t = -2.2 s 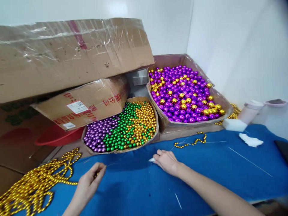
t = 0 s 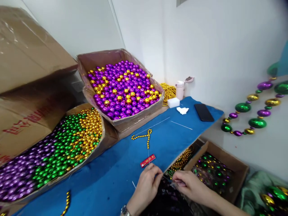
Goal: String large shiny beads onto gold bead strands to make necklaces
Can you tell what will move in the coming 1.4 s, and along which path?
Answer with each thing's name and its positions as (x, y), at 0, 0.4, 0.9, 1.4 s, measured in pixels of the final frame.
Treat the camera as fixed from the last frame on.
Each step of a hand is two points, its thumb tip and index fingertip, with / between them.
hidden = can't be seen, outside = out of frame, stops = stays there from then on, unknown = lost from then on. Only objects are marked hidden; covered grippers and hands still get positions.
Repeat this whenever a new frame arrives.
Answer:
small thread snips: (177, 184) (181, 177) (174, 178) (180, 166)
left hand: (161, 173)/(163, 180) (165, 173)/(167, 180) (168, 173)/(170, 180) (162, 169)/(162, 176)
right hand: (178, 186)/(178, 189) (185, 181)/(181, 177) (177, 180)/(175, 177) (183, 167)/(179, 162)

